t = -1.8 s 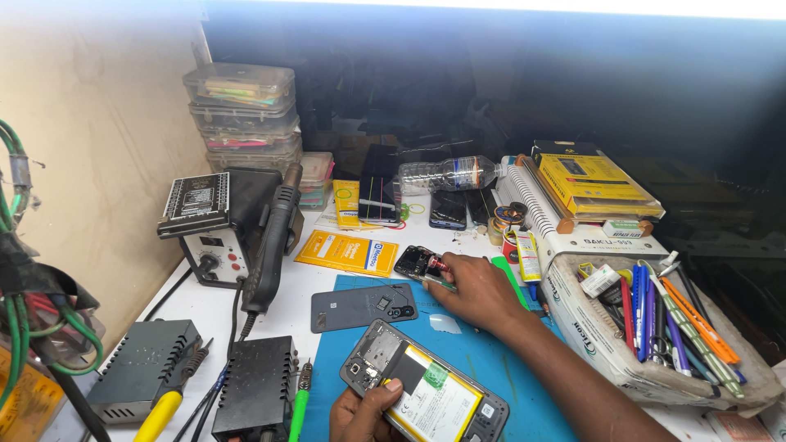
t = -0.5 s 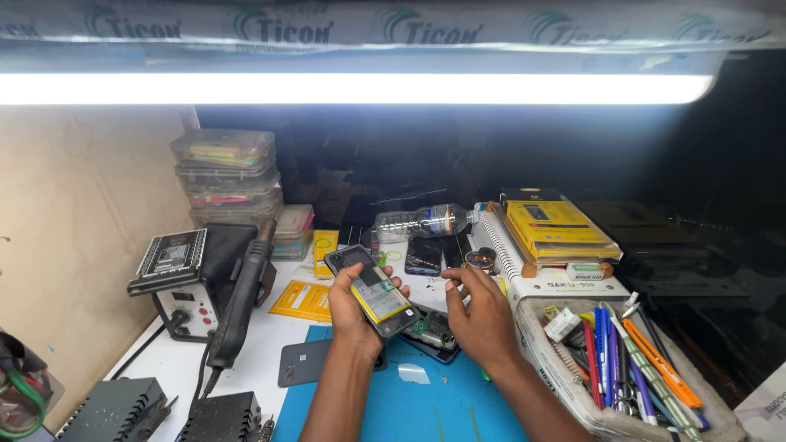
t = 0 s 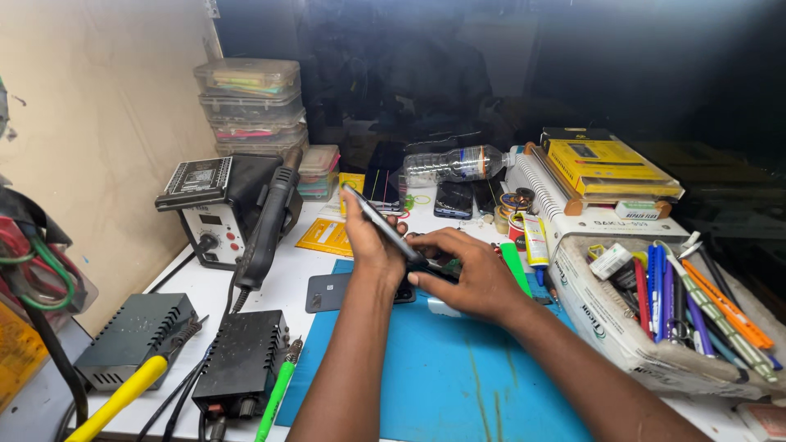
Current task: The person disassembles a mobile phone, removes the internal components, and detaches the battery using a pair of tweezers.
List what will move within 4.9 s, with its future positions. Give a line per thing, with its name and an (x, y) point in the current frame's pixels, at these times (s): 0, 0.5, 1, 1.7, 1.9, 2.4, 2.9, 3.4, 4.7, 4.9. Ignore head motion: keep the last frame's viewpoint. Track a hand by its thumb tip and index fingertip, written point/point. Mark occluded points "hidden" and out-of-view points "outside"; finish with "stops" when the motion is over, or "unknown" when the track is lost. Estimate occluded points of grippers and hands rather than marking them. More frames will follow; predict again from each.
smartphone with yellow-edged battery: (383, 226) (414, 217) (483, 237) (457, 225) (427, 234) (389, 247) (394, 249) (402, 260) stops
left hand: (336, 189)/(378, 199) (442, 238)/(386, 188) (480, 277)/(437, 193) (419, 225)/(419, 219) (388, 218)/(400, 214) (396, 219)/(383, 216) (406, 225)/(388, 218) (423, 234)/(392, 210) (424, 238)/(371, 198) (423, 236)/(372, 199)
right hand: (415, 281)/(410, 243) (471, 237)/(472, 212) (469, 247)/(471, 237) (475, 236)/(478, 229) (437, 268)/(446, 251) (421, 285)/(415, 268) (431, 289)/(426, 283) (437, 302)/(432, 299) (438, 297)/(434, 296) (436, 295)/(433, 295)

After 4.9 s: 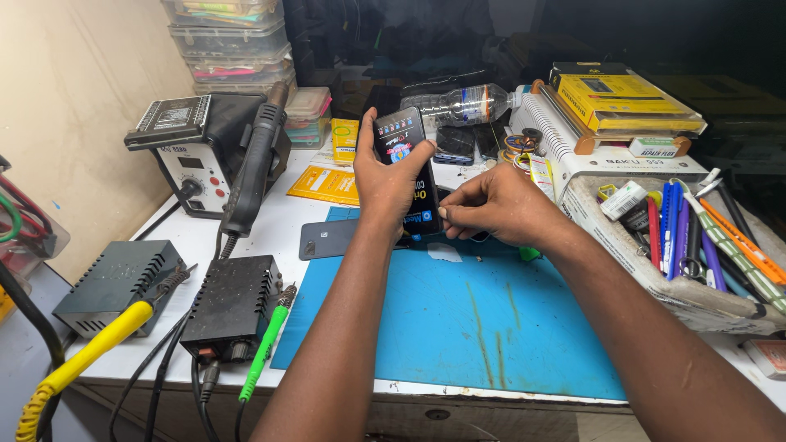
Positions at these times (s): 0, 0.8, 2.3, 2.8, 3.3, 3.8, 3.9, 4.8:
smartphone with yellow-edged battery: (409, 173) (409, 174) (450, 194) (445, 200) (441, 205) (443, 207) (448, 212) (466, 149)
left hand: (432, 145)/(374, 109) (432, 145)/(382, 114) (472, 181)/(450, 120) (474, 197)/(456, 127) (468, 205)/(460, 136) (465, 207)/(462, 133) (475, 215)/(469, 129) (431, 129)/(439, 157)
right hand: (446, 212)/(442, 214) (447, 209)/(445, 215) (499, 140)/(488, 164) (504, 145)/(495, 168) (500, 152)/(491, 176) (498, 149)/(485, 168) (481, 161)/(472, 180) (474, 152)/(479, 132)

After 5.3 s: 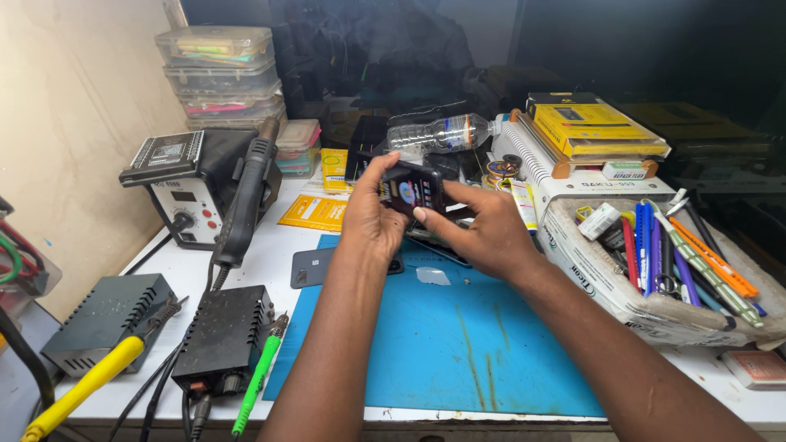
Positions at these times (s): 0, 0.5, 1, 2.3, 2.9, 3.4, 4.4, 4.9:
smartphone with yellow-edged battery: (410, 189) (400, 198) (401, 201) (405, 203) (399, 206) (394, 203) (405, 205) (395, 203)
left hand: (392, 154)/(399, 154) (384, 159)/(388, 161) (386, 163)/(391, 166) (399, 170)/(399, 174) (402, 171)/(379, 170) (407, 179)/(364, 168) (418, 188)/(376, 165) (382, 167)/(384, 170)
right hand: (426, 216)/(429, 185) (436, 221)/(427, 174) (433, 218)/(428, 171) (436, 193)/(431, 198) (441, 201)/(432, 216) (441, 215)/(433, 229) (443, 214)/(443, 230) (430, 210)/(425, 181)

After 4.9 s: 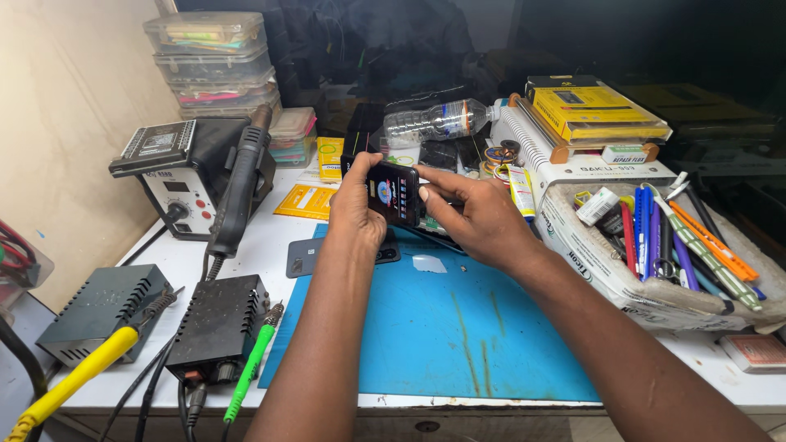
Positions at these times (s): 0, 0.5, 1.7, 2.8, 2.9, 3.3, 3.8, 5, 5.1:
smartphone with yellow-edged battery: (391, 192) (397, 193) (387, 194) (443, 217) (445, 219) (424, 192) (392, 181) (406, 203) (407, 204)
black phone mid-frame: hidden hidden hidden hidden hidden hidden (401, 178) (444, 129) (453, 127)
left hand: (376, 154)/(379, 158) (386, 154)/(388, 159) (399, 168)/(358, 156) (471, 224)/(435, 162) (471, 228)/(440, 163) (435, 177)/(400, 143) (390, 149)/(371, 143) (397, 163)/(416, 156) (401, 169)/(414, 166)
right hand: (425, 198)/(420, 168) (430, 193)/(422, 171) (430, 205)/(421, 211) (467, 168)/(461, 179) (473, 161)/(467, 174) (475, 140)/(451, 166) (434, 182)/(415, 180) (490, 132)/(461, 144) (498, 128)/(469, 138)

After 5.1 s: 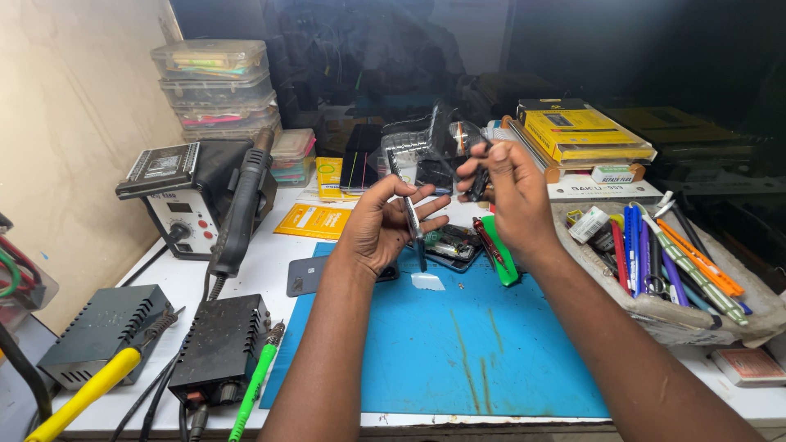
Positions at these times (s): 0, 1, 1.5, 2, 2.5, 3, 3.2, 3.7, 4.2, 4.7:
smartphone with yellow-edged battery: (411, 221) (326, 216) (332, 208) (339, 207) (337, 203) (334, 204) (327, 199) (328, 198) (331, 195) (383, 213)
black phone mid-frame: (457, 147) (458, 290) (465, 313) (467, 327) stops
left hand: (407, 187)/(419, 183) (291, 196)/(314, 184) (295, 193)/(321, 176) (299, 200)/(318, 189) (295, 199)/(316, 188) (300, 193)/(309, 184) (281, 185)/(306, 171) (274, 165)/(305, 157) (273, 159)/(308, 162) (359, 164)/(375, 169)
right hand: (500, 149)/(472, 158) (496, 244)/(499, 254) (482, 264)/(483, 283) (413, 256)/(414, 251) (393, 260)/(394, 254) (403, 233)/(408, 232) (373, 236)/(375, 224) (365, 237)/(362, 212) (378, 220)/(372, 202) (420, 177)/(416, 182)

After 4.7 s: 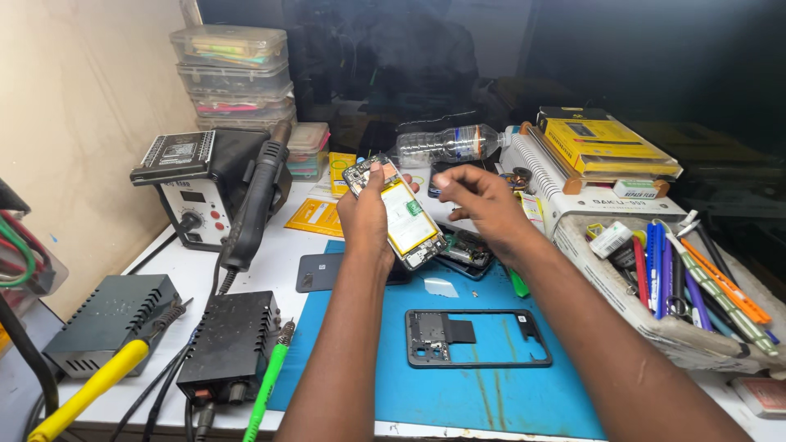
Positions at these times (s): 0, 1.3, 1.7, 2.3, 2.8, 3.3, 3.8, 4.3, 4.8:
smartphone with yellow-edged battery: (397, 215) (406, 207) (411, 204) (434, 195) (435, 197) (435, 199) stops
left hand: (376, 164)/(392, 169) (417, 163)/(413, 156) (430, 162)/(429, 157) (463, 169)/(456, 159) (462, 172)/(456, 163) (463, 171)/(456, 164) (460, 173)/(455, 167) stops
right hand: (439, 181)/(433, 185) (431, 189)/(435, 190) (446, 173)/(444, 166) (473, 156)/(464, 145) (471, 158)/(467, 147) (470, 160)/(466, 146) (469, 161)/(465, 151) stops

